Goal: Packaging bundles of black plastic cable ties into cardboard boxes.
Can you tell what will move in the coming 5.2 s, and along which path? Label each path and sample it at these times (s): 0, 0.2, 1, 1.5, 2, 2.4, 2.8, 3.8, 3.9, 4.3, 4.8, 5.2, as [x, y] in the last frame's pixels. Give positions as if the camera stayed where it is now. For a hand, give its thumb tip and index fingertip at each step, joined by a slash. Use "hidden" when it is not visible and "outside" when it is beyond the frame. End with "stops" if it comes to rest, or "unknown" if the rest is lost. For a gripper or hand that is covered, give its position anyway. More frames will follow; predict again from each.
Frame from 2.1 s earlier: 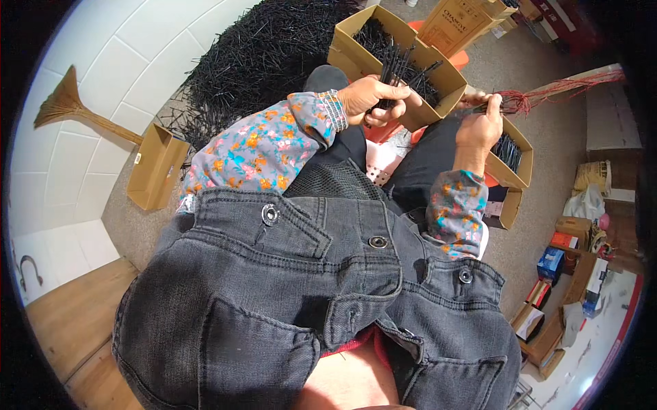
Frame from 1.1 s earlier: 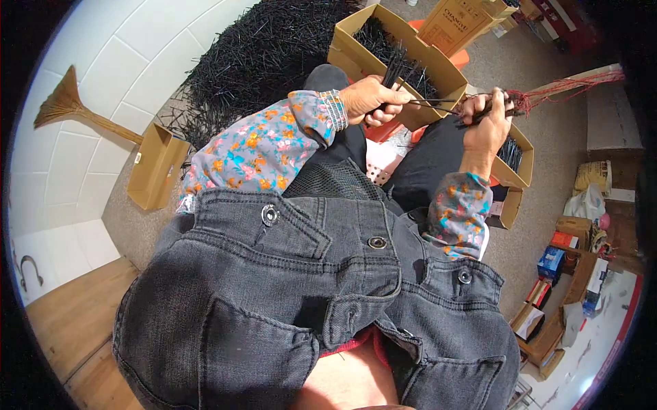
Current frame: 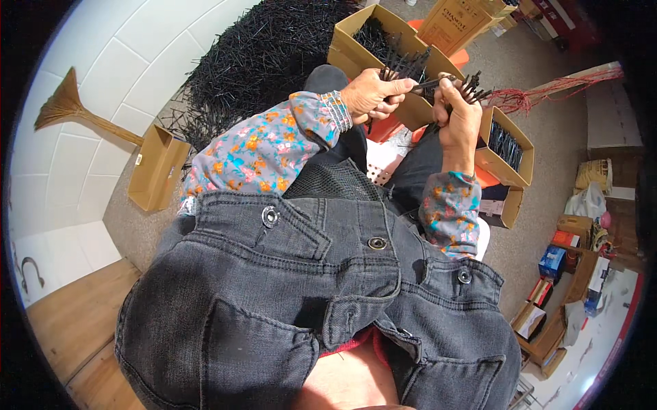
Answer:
bundle of black cable ties: [464, 94] [465, 98] [473, 98] [500, 101] [462, 92] [468, 94] [484, 87] [484, 86] [465, 81] [491, 93] [460, 81] [471, 83]
bundle of black cable ties: [392, 77] [392, 74] [394, 75] [397, 81] [397, 80] [392, 74] [392, 77] [396, 91] [398, 94] [396, 99] [400, 109] [401, 106]
left hand: [412, 85]/[411, 93] [408, 79]/[412, 87] [413, 84]/[403, 94] [413, 92]/[413, 100] [413, 94]/[412, 99] [410, 81]/[413, 89] [408, 81]/[402, 90] [411, 95]/[424, 113] [413, 100]/[424, 119] [412, 103]/[424, 121] [416, 117]/[421, 133] [416, 119]/[421, 133]
right hand: [445, 82]/[443, 80] [444, 86]/[444, 79] [458, 80]/[450, 74] [505, 86]/[494, 86] [442, 84]/[442, 88] [448, 83]/[444, 86] [461, 76]/[457, 76] [465, 70]/[454, 74] [442, 69]/[434, 74] [479, 73]/[469, 74] [433, 73]/[432, 77] [447, 72]/[445, 74]

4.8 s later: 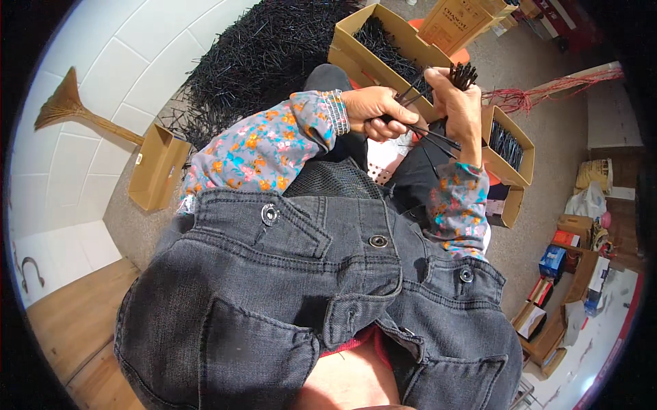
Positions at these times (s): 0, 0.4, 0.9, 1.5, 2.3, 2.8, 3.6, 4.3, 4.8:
bundle of black cable ties: [461, 80] [472, 83] [465, 87] [498, 104] [403, 104] [408, 107] [416, 112] [415, 119] [407, 126]
left hand: [417, 116]/[422, 132] [417, 118]/[421, 132] [414, 117]/[421, 137] [413, 109]/[424, 125] [398, 96]/[401, 103] [404, 103]/[403, 114] [380, 57]/[391, 60] [388, 64]/[394, 64] [398, 69]/[407, 70]
right hand: [433, 72]/[432, 76] [448, 72]/[445, 74] [444, 79]/[434, 73] [500, 83]/[489, 80] [412, 109]/[404, 75] [417, 107]/[422, 101] [398, 116]/[397, 119] [407, 113]/[401, 126] [399, 113]/[393, 125]

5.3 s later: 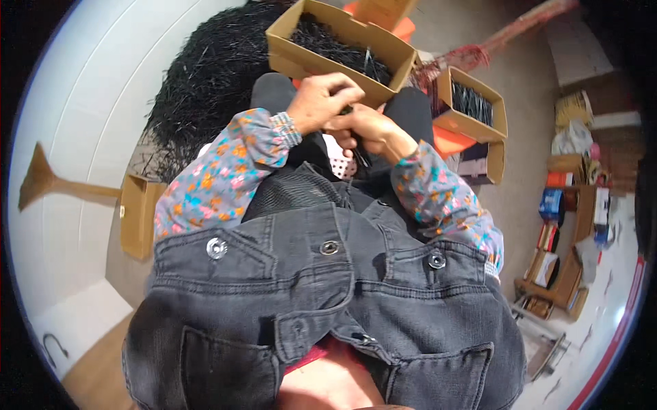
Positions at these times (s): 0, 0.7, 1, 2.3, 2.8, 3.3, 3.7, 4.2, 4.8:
bundle of black cable ties: [356, 141] [478, 101] [467, 108] hidden hidden hidden hidden hidden hidden
bundle of black cable ties: hidden hidden hidden [376, 73] [390, 64] [401, 38] [356, 51] [310, 65] [312, 59]
left hand: [356, 93]/[360, 92] [318, 73]/[322, 74] [319, 80]/[324, 85] [335, 82]/[339, 85] [337, 82]/[338, 85] [337, 79]/[338, 78] [335, 61]/[347, 59] [320, 43]/[337, 54] [328, 52]/[341, 58]
right hand: [327, 120]/[337, 123] [464, 88]/[469, 91] [463, 99]/[466, 102] [386, 84]/[390, 86] [409, 63]/[409, 61] [395, 51]/[392, 57] [351, 64]/[344, 74] [326, 88]/[326, 107] [357, 59]/[331, 58]

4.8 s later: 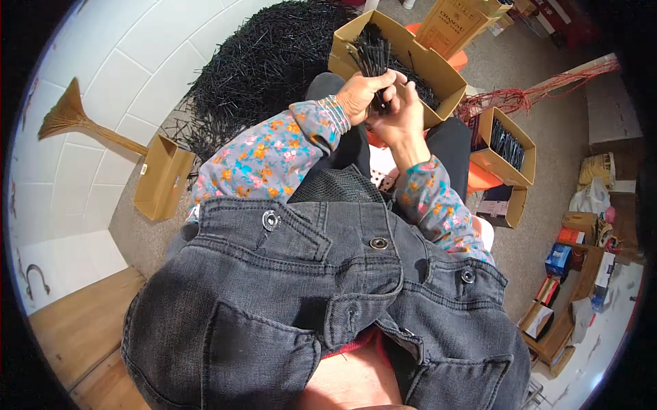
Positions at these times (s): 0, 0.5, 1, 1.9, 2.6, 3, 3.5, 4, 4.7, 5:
bundle of black cable ties: [376, 74] [389, 88] [381, 86] [389, 97] [390, 99] [392, 96] [393, 101] [394, 104] [392, 98] [391, 95]
bundle of black cable ties: hidden hidden hidden hidden hidden [459, 111] [445, 104] [436, 104] [460, 105] [462, 107]
left hand: [392, 72]/[402, 80] [405, 91]/[411, 105] [397, 90]/[401, 96] [402, 115]/[406, 120] [402, 113]/[411, 119] [403, 113]/[413, 122] [403, 124]/[404, 135] [401, 128]/[401, 134] [404, 112]/[412, 118] [403, 107]/[410, 112]
right hand: [414, 83]/[392, 77] [443, 80]/[418, 74] [440, 84]/[416, 82] [442, 90]/[433, 99] [424, 89]/[418, 95] [471, 95]/[460, 98] [429, 92]/[426, 94] [418, 94]/[418, 98] [447, 92]/[443, 100] [453, 93]/[444, 102]

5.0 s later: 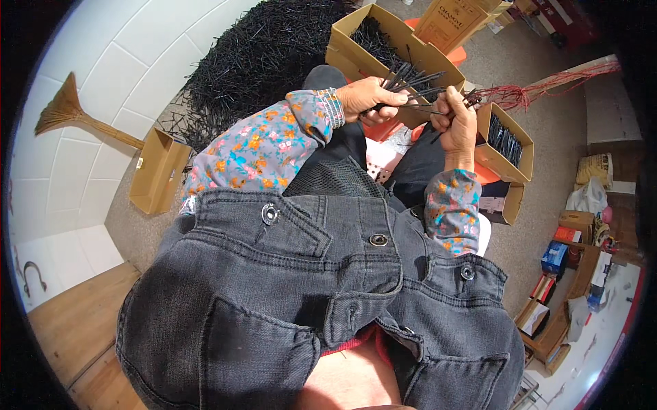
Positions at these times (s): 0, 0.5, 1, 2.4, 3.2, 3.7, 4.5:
bundle of black cable ties: [394, 88] [396, 88] [396, 94] [407, 98] [405, 102] [403, 99] [409, 113]
bundle of black cable ties: [464, 102] [463, 103] [468, 104] [472, 97] [445, 99] [454, 103] [494, 104]
left hand: [406, 101]/[412, 106] [408, 103]/[413, 106] [407, 112]/[411, 114] [410, 119]/[412, 122] [406, 123]/[406, 120] [408, 119]/[414, 116] [408, 123]/[414, 120]
right hand: [456, 89]/[447, 97] [455, 92]/[440, 92] [461, 87]/[446, 89] [461, 84]/[454, 86] [429, 94]/[430, 95] [437, 101]/[437, 100] [477, 85]/[471, 89]

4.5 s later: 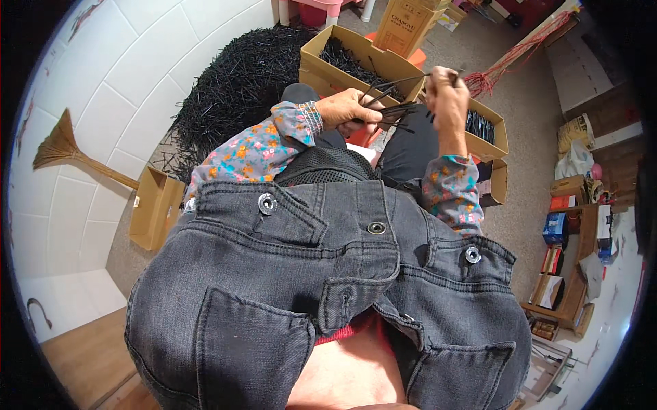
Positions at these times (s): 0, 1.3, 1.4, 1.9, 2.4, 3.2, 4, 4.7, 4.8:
bundle of black cable ties: [378, 110] [371, 96] [372, 95] [373, 95] [371, 93] [373, 99] [372, 97] hidden hidden
bundle of black cable ties: [448, 84] [427, 84] [431, 85] [435, 87] [446, 90] [443, 84] [466, 103] [360, 121] [361, 124]
left hand: [378, 117]/[383, 116] [378, 104]/[382, 98] [378, 104]/[381, 99] [376, 94]/[383, 96] [370, 90]/[386, 93] [373, 99]/[385, 103] [375, 94]/[391, 103] [369, 118]/[363, 126] [362, 116]/[359, 124]
right hand: [429, 71]/[425, 77] [409, 69]/[406, 78] [407, 73]/[407, 84] [413, 79]/[415, 88] [429, 73]/[420, 79] [420, 68]/[429, 81] [469, 86]/[458, 89] [377, 118]/[363, 96] [367, 126]/[372, 118]

